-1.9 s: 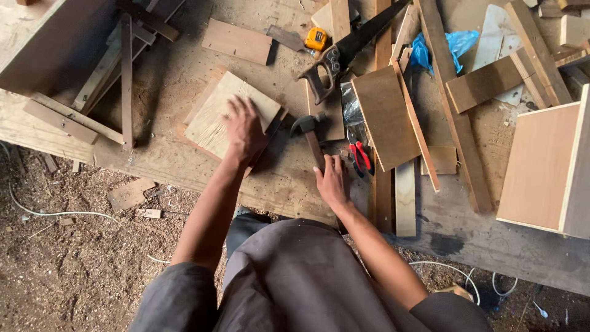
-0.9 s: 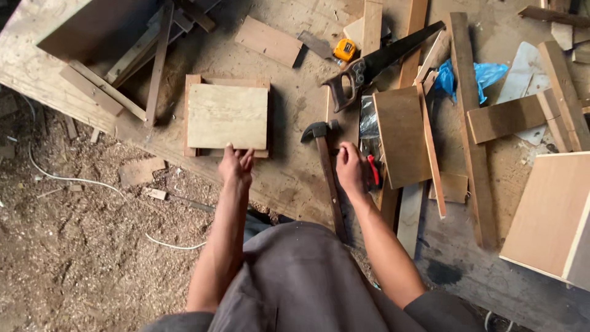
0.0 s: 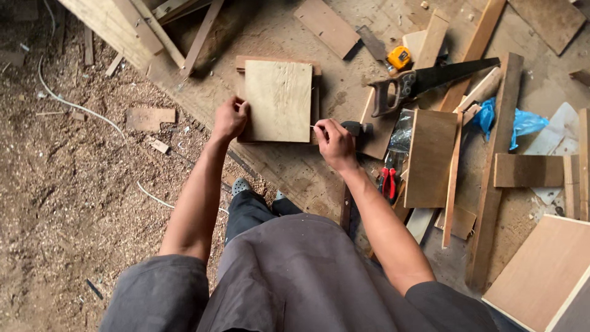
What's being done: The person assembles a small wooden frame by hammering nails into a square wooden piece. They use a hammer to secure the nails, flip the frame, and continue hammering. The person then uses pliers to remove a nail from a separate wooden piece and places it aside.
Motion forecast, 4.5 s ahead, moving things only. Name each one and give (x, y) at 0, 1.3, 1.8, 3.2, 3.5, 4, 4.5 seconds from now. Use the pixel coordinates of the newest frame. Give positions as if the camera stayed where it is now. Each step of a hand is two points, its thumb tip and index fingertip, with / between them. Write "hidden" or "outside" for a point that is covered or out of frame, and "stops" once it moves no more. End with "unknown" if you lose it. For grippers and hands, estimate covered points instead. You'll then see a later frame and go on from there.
claw hammer with wooden handle: (348, 175) (348, 175) (352, 171) (322, 158) (322, 158) stops
small metal nail: (313, 126) hidden hidden (287, 128) stops
left hand: (246, 102)/(243, 103) (287, 133)/(286, 129) (285, 129)/(288, 126) (284, 132)/(288, 127) stops
right hand: (316, 127)/(318, 125) (329, 136)/(336, 136) (340, 167)/(362, 151) (316, 158)/(319, 150) stops

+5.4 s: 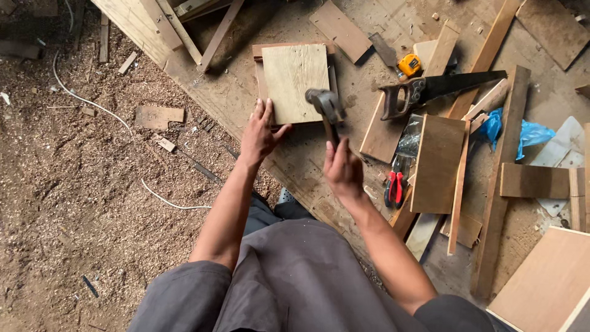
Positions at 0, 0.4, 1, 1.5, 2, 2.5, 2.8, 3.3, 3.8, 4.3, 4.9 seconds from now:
small square wooden frame with plywood panel: (295, 85) (296, 87) (295, 84) (296, 88) (295, 86) (298, 79) (293, 84) (296, 86) (311, 98) (310, 103) (310, 96)
claw hammer with wooden handle: (336, 140) (344, 137) (336, 149) (339, 151) (328, 148) (327, 136) (351, 136) (351, 170) (362, 163) (350, 168) (351, 161)
right hand: (329, 144)/(331, 143) (339, 142)/(342, 142) (328, 152)/(332, 151) (332, 146)/(339, 139) (325, 149)/(332, 145) (320, 142)/(331, 136) (344, 141)/(347, 142) (336, 169)/(348, 169) (331, 179)/(351, 164) (317, 175)/(337, 165) (321, 165)/(340, 156)

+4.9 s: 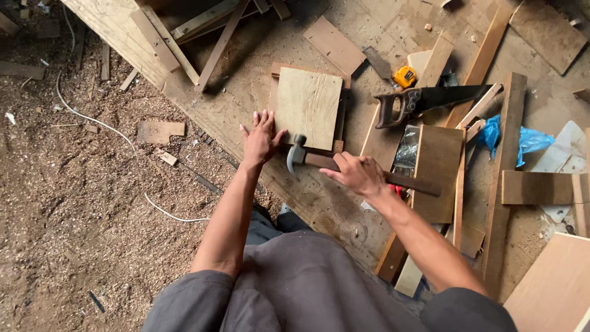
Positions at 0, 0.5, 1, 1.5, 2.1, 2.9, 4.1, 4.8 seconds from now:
claw hammer with wooden handle: (352, 170) (361, 166) (370, 145) (368, 147) (355, 163) (346, 161) (340, 158) (369, 176)
left hand: (285, 131)/(270, 111) (284, 131)/(270, 110) (284, 131)/(270, 112) (283, 130)/(269, 110) (298, 145)/(277, 123) (299, 145)/(278, 125) (300, 144)/(278, 123) (296, 148)/(278, 125)
right hand: (322, 175)/(341, 165) (330, 183)/(349, 167) (337, 164)/(350, 151) (333, 163)/(352, 151) (349, 162)/(351, 168) (342, 158)/(346, 163) (338, 153)/(347, 153) (361, 175)/(373, 172)

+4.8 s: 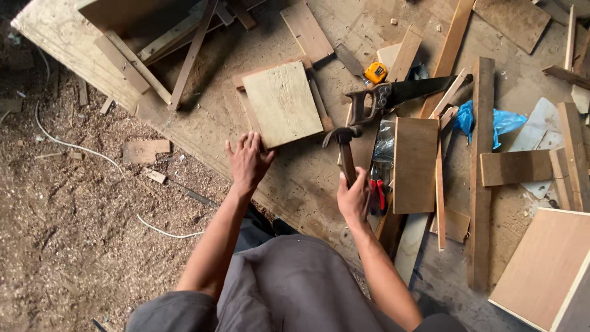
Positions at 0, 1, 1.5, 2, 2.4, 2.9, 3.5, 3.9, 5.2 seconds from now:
small square wooden frame with plywood panel: (281, 103) (289, 94) (281, 99) (280, 106) (278, 113) (277, 114) (271, 105) stops
claw hammer with wooden handle: (350, 173) (349, 173) (349, 173) (349, 173) (349, 173) (349, 173) (347, 171) (306, 165) (297, 165)
left hand: (276, 152)/(255, 132) (258, 63)/(255, 60) (240, 86)/(244, 75) (255, 101)/(247, 83) (252, 106)/(246, 92) (252, 108)/(247, 90) (262, 130)/(245, 95) (255, 123)/(243, 100) (253, 129)/(242, 103)
right hand: (342, 173)/(354, 168) (336, 116)/(322, 131) (321, 138)/(314, 132) (300, 136)/(311, 137) (301, 143)/(305, 151) (314, 135)/(310, 152) (342, 170)/(357, 168) (305, 168)/(310, 169) (295, 163)/(299, 166)

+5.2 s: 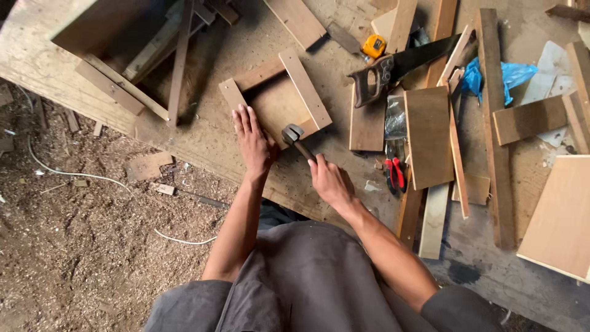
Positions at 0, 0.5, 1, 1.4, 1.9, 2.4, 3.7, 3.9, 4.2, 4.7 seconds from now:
claw hammer with wooden handle: (316, 164) (323, 159) (323, 150) (317, 164) (314, 173) (313, 116) (297, 90) (301, 104) (296, 118) (353, 156)
left hand: (263, 132)/(248, 107) (261, 126)/(249, 109) (260, 127)/(249, 108) (261, 126)/(250, 107) (264, 126)/(249, 105) (258, 130)/(252, 103) (256, 122)/(252, 97) (256, 121)/(251, 97) (262, 126)/(241, 91) (253, 105)/(237, 70)
right hand: (313, 161)/(316, 163) (319, 154)/(325, 158) (321, 146)/(323, 155) (315, 161)/(318, 167) (309, 168)/(314, 170) (300, 99)/(308, 101) (284, 76)/(291, 81) (283, 87)/(296, 83) (284, 103)/(292, 110) (340, 140)/(346, 153)

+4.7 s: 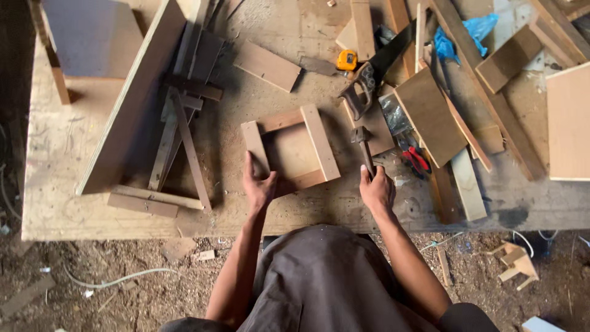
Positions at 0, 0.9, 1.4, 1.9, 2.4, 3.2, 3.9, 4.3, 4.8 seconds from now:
small square wooden frame with plywood panel: (290, 150) (272, 142) (239, 137) (274, 161) (301, 181) (300, 165) (314, 168) (325, 170) (325, 170)
claw hammer with wooden handle: (371, 168) (372, 192) stops
brown rectangular plywood board: (431, 116) (431, 116) (431, 116) (431, 116) (431, 116) (431, 116) (427, 119) (491, 105) (514, 127)
left hand: (274, 173)/(247, 151) (255, 167)/(228, 142) (226, 166)/(198, 147) (254, 183)/(232, 156) (283, 199)/(263, 174) (341, 187)/(320, 175) (349, 195)/(335, 181) (384, 184)/(379, 161) (419, 189)/(418, 168)
right hand: (362, 167)/(371, 174) (289, 202)/(293, 201) (296, 187)/(296, 183) (361, 176)/(366, 176) (386, 179)/(387, 167) (375, 191)/(388, 172) (420, 149)/(431, 139) (504, 137)/(498, 142) (502, 144)/(509, 139)

